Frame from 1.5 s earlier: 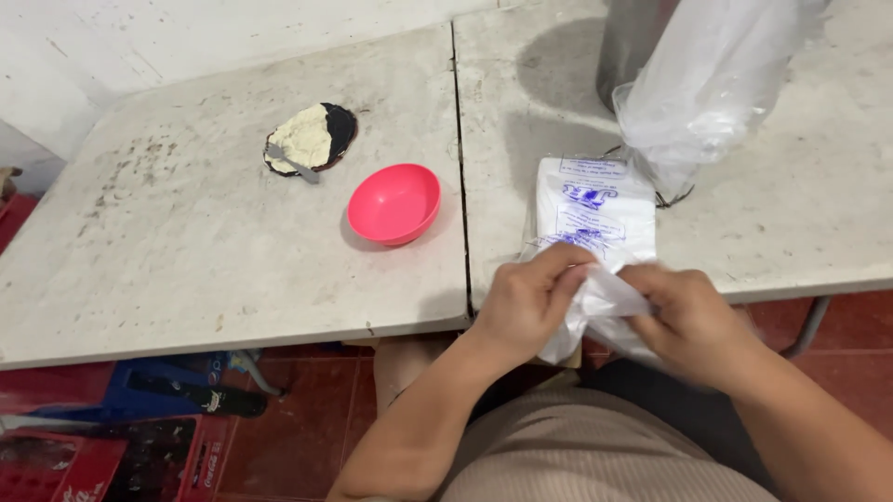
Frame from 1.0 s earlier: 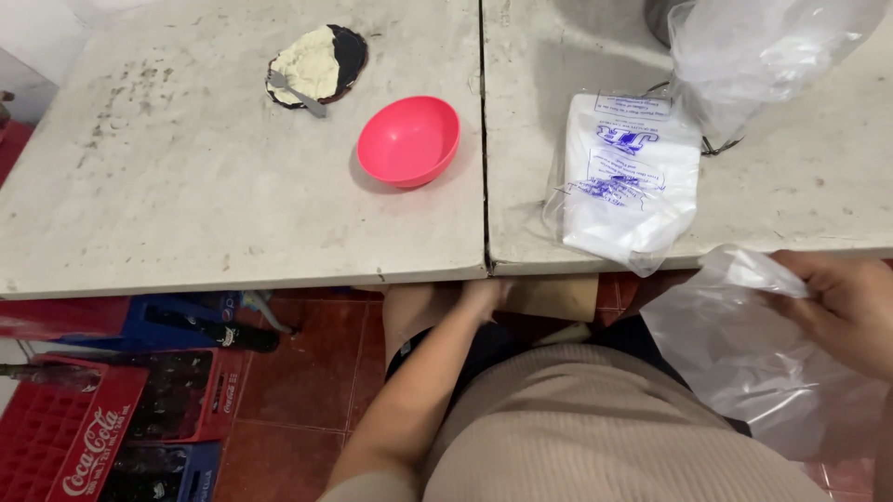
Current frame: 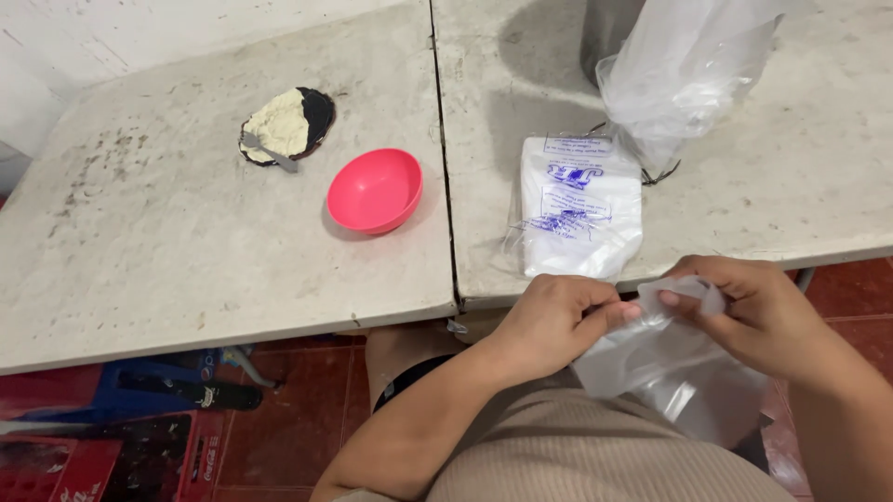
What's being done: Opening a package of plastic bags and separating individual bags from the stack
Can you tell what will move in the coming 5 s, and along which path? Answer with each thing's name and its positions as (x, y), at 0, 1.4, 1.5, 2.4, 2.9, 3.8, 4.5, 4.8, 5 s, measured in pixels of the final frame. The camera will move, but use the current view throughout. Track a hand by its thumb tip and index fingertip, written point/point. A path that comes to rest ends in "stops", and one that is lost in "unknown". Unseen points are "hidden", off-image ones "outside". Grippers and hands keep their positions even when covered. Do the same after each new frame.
clear plastic bag: (670, 356) (650, 341) (649, 341) (650, 347) (639, 313) (609, 351) (719, 347) (706, 316) (709, 318)
clear plastic bag: hidden hidden hidden hidden hidden hidden (560, 330) (571, 370) (558, 315)
left hand: (632, 310)/(602, 324) (623, 286)/(616, 296) (620, 278)/(608, 293) (621, 292)/(624, 289) (591, 261)/(581, 259) (608, 265)/(613, 274) (565, 233)/(560, 203) (660, 272)/(657, 218) (648, 197)/(654, 211)
right hand: (665, 302)/(665, 313) (664, 282)/(656, 260) (672, 282)/(666, 268) (642, 286)/(655, 284) (680, 240)/(653, 235) (669, 246)/(658, 240) (719, 208)/(710, 197) (679, 134)/(687, 147) outside

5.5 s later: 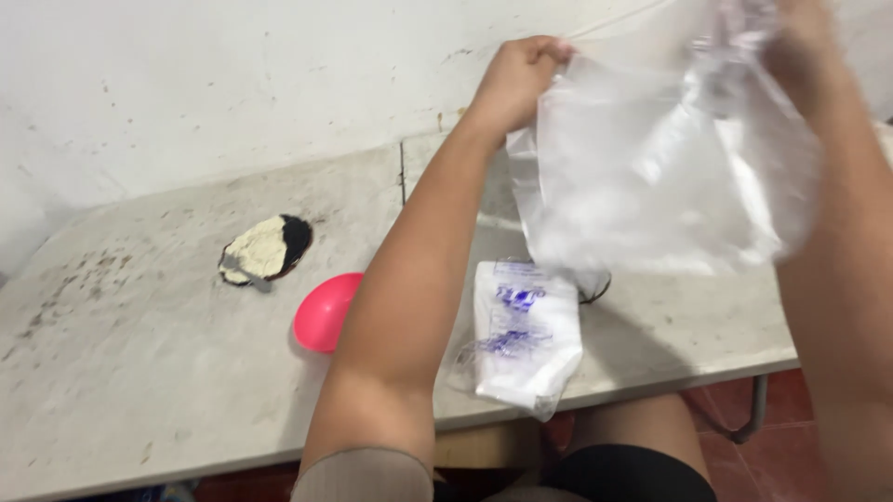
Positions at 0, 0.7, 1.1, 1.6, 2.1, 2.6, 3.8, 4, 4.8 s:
clear plastic bag: (670, 153) (578, 153) (589, 151) (585, 134) stops
clear plastic bag: (522, 181) hidden hidden (650, 366) (607, 442) (582, 416) (556, 453) (566, 452) (537, 442)
left hand: (563, 48)/(578, 59) (554, 199)/(550, 209) (508, 210)/(513, 205) (593, 368)/(626, 346) (570, 318)/(591, 280) (544, 330)/(535, 336) (544, 339)/(527, 343) (551, 335)/(539, 342) (567, 342)/(566, 340)
right hand: (788, 25)/(794, 25) (619, 212)/(616, 206) (651, 200)/(640, 212) (630, 327)/(606, 221) (617, 399)/(596, 335) (602, 333)/(608, 349) (588, 372)/(588, 383) (583, 371)/(600, 380) (588, 322)/(637, 330)

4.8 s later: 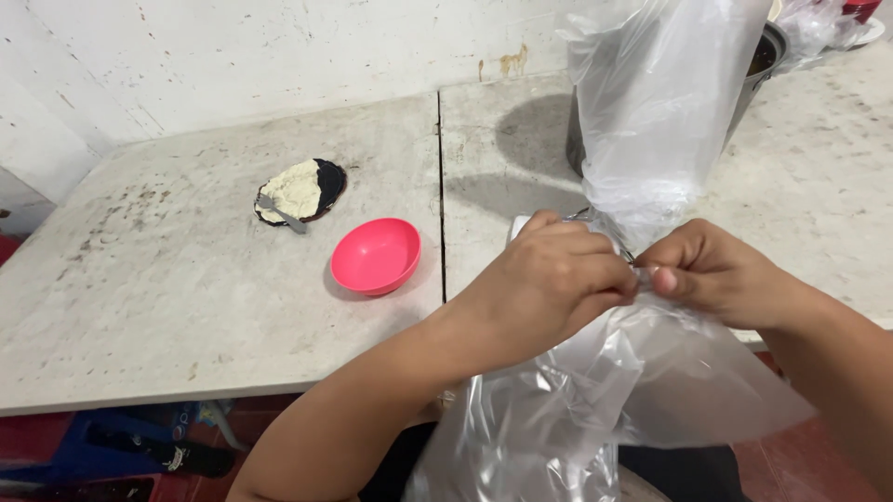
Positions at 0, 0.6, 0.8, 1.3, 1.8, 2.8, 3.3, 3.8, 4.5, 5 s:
clear plastic bag: (593, 390) (593, 383) (617, 367) (700, 348) (759, 224) (656, 148) (639, 161) stops
blue-printed package of plastic bags: (527, 230) (527, 230) (527, 230) (527, 230) (527, 230) (527, 230) (527, 230) (527, 230) (548, 271) (556, 277)
left hand: (630, 298)/(628, 296) (577, 272)/(576, 301) (581, 267)/(568, 301) (609, 304)/(627, 332) (620, 106)/(687, 57) (592, 223)/(605, 173) (757, 320)/(794, 303) (558, 361)/(573, 358) (532, 330)/(527, 339) (551, 334)/(549, 319)
right hand: (648, 281)/(697, 293) (650, 264)/(666, 293) (666, 250)/(676, 279) (783, 197)/(769, 203) (889, 83)/(878, 61) (690, 217)/(707, 198) unknown

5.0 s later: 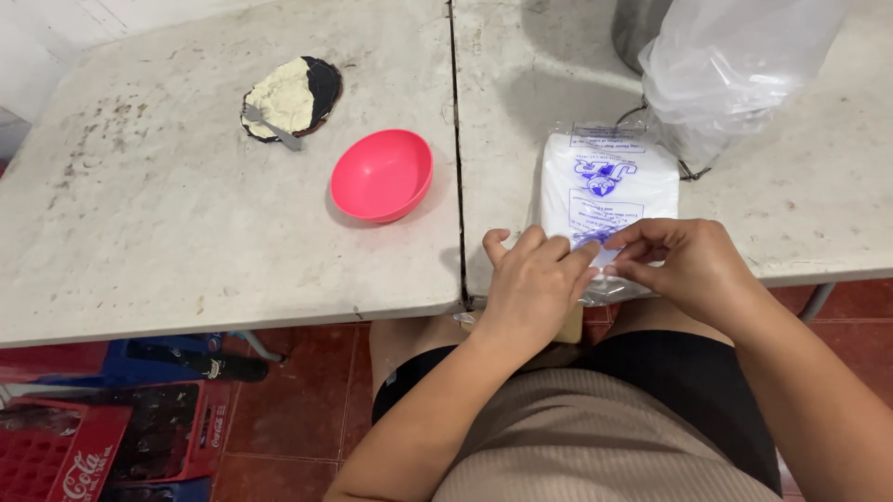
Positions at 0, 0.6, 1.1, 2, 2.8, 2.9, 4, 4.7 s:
clear plastic bag: hidden hidden (611, 267) (632, 270) (763, 303) (724, 337) (656, 313) (635, 371)
left hand: (591, 268)/(591, 251) (579, 271)/(577, 266) (584, 249)/(586, 251) (592, 270)/(611, 271) (574, 269)/(586, 263) (562, 275)/(585, 254) (547, 264)/(555, 252) (584, 267)/(586, 272)
right hand: (613, 272)/(610, 256) (623, 248)/(626, 256) (613, 256)/(605, 240) (626, 252)/(625, 259) outside/(890, 200) (859, 209)/(845, 214) (704, 245)/(692, 249) (656, 326)/(654, 212)

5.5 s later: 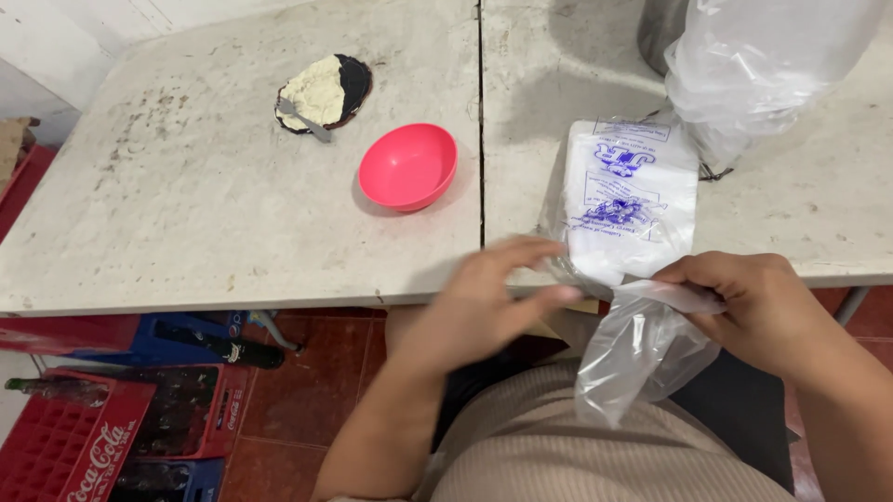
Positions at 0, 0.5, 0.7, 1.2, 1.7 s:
clear plastic bag: (642, 346) (638, 332) (635, 330) (642, 334) (632, 328)
left hand: (570, 302)/(562, 252) (635, 300)/(615, 316) (644, 295)/(601, 320) (656, 313)/(621, 313) (641, 299)/(634, 310)
right hand: (675, 305)/(658, 282) (658, 287)/(663, 300) (667, 278)/(672, 298) (682, 264)/(669, 272) (673, 264)/(686, 262)

